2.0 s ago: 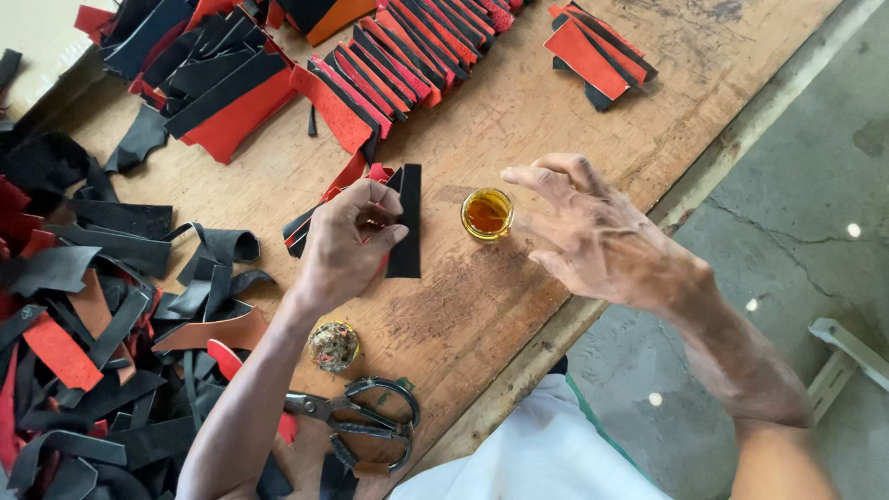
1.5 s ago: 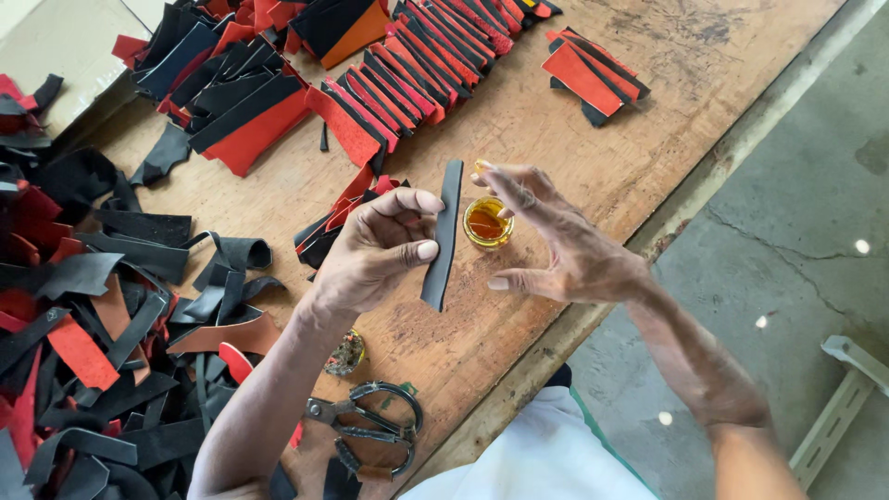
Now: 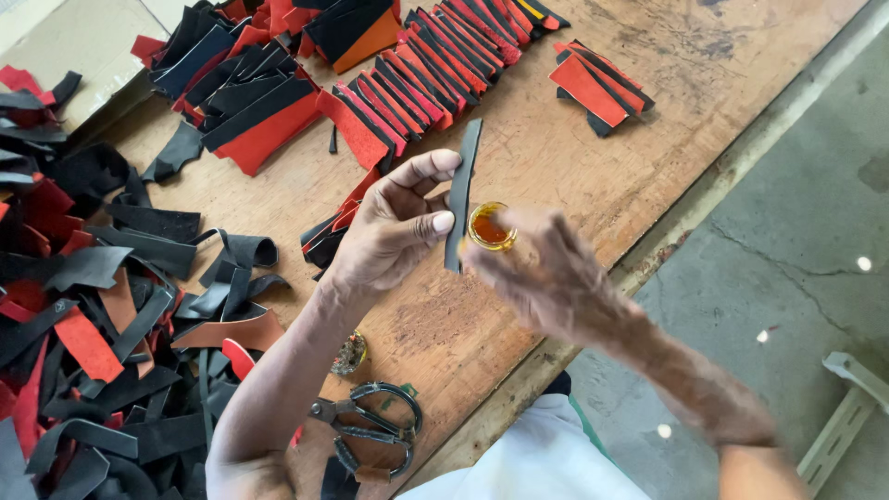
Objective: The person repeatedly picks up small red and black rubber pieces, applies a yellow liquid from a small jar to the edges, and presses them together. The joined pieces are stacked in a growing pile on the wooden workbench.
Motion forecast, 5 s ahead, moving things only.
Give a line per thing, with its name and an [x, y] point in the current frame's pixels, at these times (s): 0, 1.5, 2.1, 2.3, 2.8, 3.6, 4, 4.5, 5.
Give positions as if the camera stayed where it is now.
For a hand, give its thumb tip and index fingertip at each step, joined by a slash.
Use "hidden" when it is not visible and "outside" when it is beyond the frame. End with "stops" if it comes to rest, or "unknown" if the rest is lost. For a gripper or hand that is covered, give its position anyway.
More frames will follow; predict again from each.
black rubber strip: [461, 194] [614, 96] [592, 97] stops
pinkish-red rubber strip: hidden [396, 261] [396, 261] [396, 261] [396, 261] [436, 281] [437, 290] [436, 263] [469, 270]
left hand: [444, 222]/[454, 165] [583, 106]/[599, 87] [522, 97]/[545, 83] [459, 175]/[462, 148] [405, 274]/[349, 198] [412, 311]/[425, 271] [413, 300]/[420, 296] [430, 273]/[430, 241] [454, 280]/[461, 240]
right hand: [485, 271]/[460, 250] [630, 107]/[678, 76] [624, 138]/[669, 80] [574, 236]/[570, 174] [489, 275]/[482, 191] [519, 287]/[512, 245] [537, 289]/[530, 252] [532, 300]/[543, 233] [513, 308]/[513, 221]

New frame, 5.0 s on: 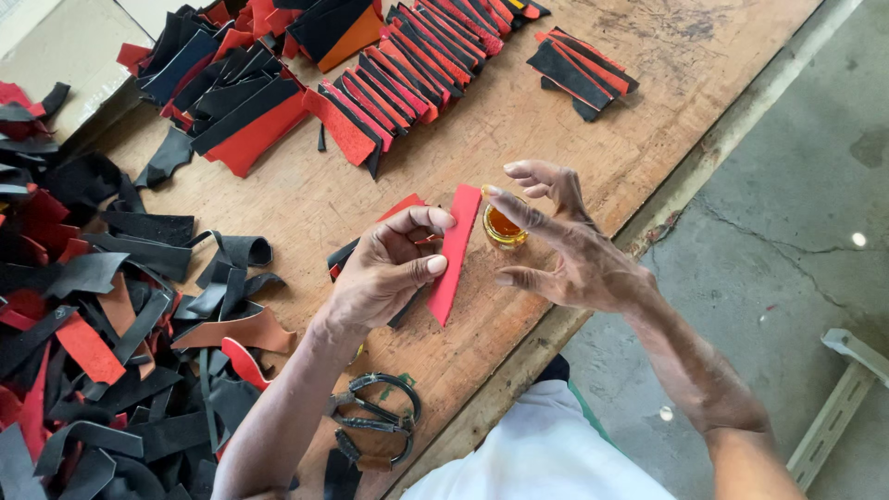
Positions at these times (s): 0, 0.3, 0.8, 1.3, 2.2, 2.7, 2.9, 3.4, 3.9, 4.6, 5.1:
pinkish-red rubber strip: [454, 254] [453, 241] [451, 213] [443, 207] [451, 224] [456, 226] [463, 234] [455, 222] [447, 211] [526, 187] [597, 103]
left hand: [437, 263]/[443, 223] [436, 255]/[444, 208] [434, 229]/[435, 179] [430, 224]/[431, 177] [438, 235]/[442, 198] [439, 240]/[447, 196] [447, 246]/[459, 198] [440, 236]/[448, 188] [432, 226]/[438, 179] [488, 216]/[508, 187] [565, 123]/[586, 101]
right hand: [497, 287]/[491, 201] [487, 290]/[469, 224] [469, 317]/[446, 258] [497, 269]/[460, 265] [535, 276]/[511, 245] [550, 258]/[561, 176] [517, 258]/[507, 179] [495, 268]/[460, 248] [488, 320]/[444, 318] [598, 177]/[592, 115] [608, 121]/[656, 81]

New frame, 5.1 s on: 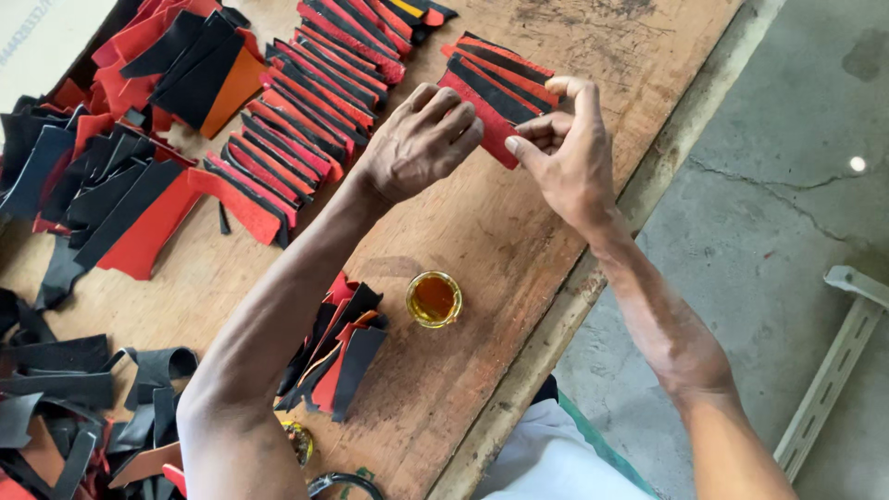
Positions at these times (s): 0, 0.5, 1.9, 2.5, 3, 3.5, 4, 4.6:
pinkish-red rubber strip: [486, 125] [489, 112] [464, 100] stops
tapered black rubber strip: [356, 369] [356, 369] [351, 356] [365, 386] [355, 363] [343, 338] [365, 352] [416, 282]
left hand: [461, 148]/[474, 122] [465, 140]/[475, 120] [332, 366]/[308, 351] [333, 413]/[328, 353] [328, 401]/[316, 326] [319, 374]/[300, 302] [340, 387]/[330, 309] [399, 302]/[389, 223]
right hand: [509, 134]/[549, 80] [501, 122]/[543, 42] [465, 356]/[442, 313] [428, 443]/[370, 356] [421, 436]/[357, 378] [404, 435]/[350, 397] [435, 320]/[370, 342] [465, 326]/[440, 316]

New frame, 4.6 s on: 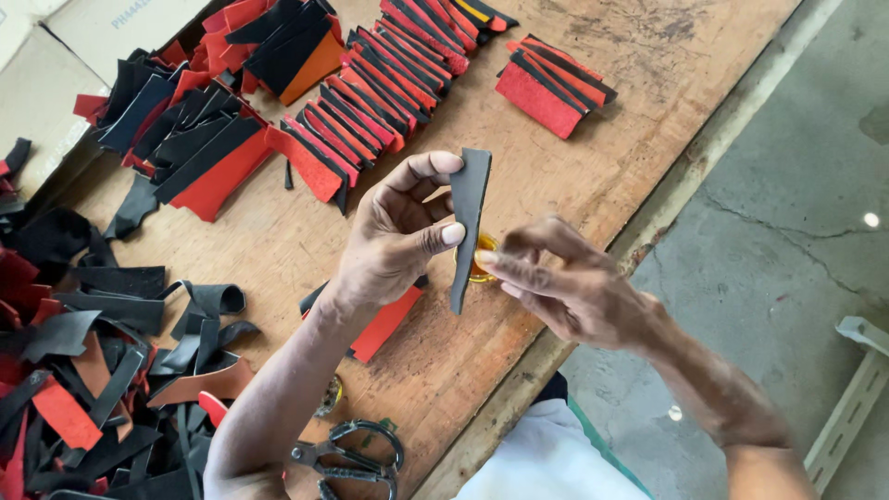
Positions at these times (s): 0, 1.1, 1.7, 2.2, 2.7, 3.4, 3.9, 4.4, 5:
tapered black rubber strip: [468, 225] [535, 105] [547, 104] [537, 93] stops
orange-red rubber strip: [385, 324] [385, 324] [385, 324] [385, 324] [397, 301] [381, 290] [410, 294] [394, 253] [412, 274]
left hand: [455, 233]/[456, 164] [518, 124]/[536, 100] [528, 128]/[537, 110] [428, 169]/[438, 147] [380, 323]/[387, 276] [364, 305]/[362, 257] [388, 306]/[391, 256] [374, 263]/[372, 217] [391, 282]/[393, 227]
right hand: [501, 280]/[490, 249] [563, 122]/[604, 86] [564, 120]/[610, 72] [529, 255]/[521, 195] [497, 288]/[473, 255] [499, 292]/[497, 255] [452, 352]/[424, 247] [448, 358]/[407, 321] [447, 319]/[405, 314]

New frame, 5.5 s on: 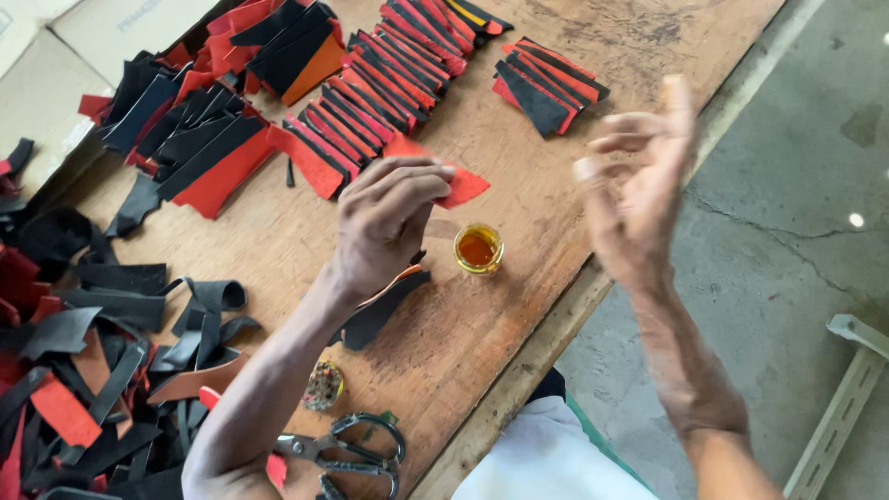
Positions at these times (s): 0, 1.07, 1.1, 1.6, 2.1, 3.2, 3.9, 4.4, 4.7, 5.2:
orange-red rubber strip: [442, 176] [535, 92] [535, 91] [539, 96] [514, 98] stops
curved black rubber strip: [382, 311] [382, 311] [382, 311] [382, 311] [382, 311] [379, 293] [402, 286] [405, 266] [404, 236] [410, 209]
left hand: [435, 195]/[444, 188] [533, 133]/[542, 118] [532, 133]/[542, 118] [526, 135]/[544, 122] [425, 239]/[420, 233] [355, 293]/[364, 288] [378, 303]/[389, 259] [384, 279]/[388, 232] [382, 258]/[386, 212] [393, 235]/[391, 187]
right hand: [580, 160]/[669, 93] [560, 126]/[605, 96] [560, 126]/[606, 96] [571, 133]/[611, 92] [534, 272]/[506, 215] [491, 280]/[485, 249] [451, 318]/[426, 235] [446, 322]/[416, 249] [445, 333]/[412, 275] [439, 346]/[402, 318]

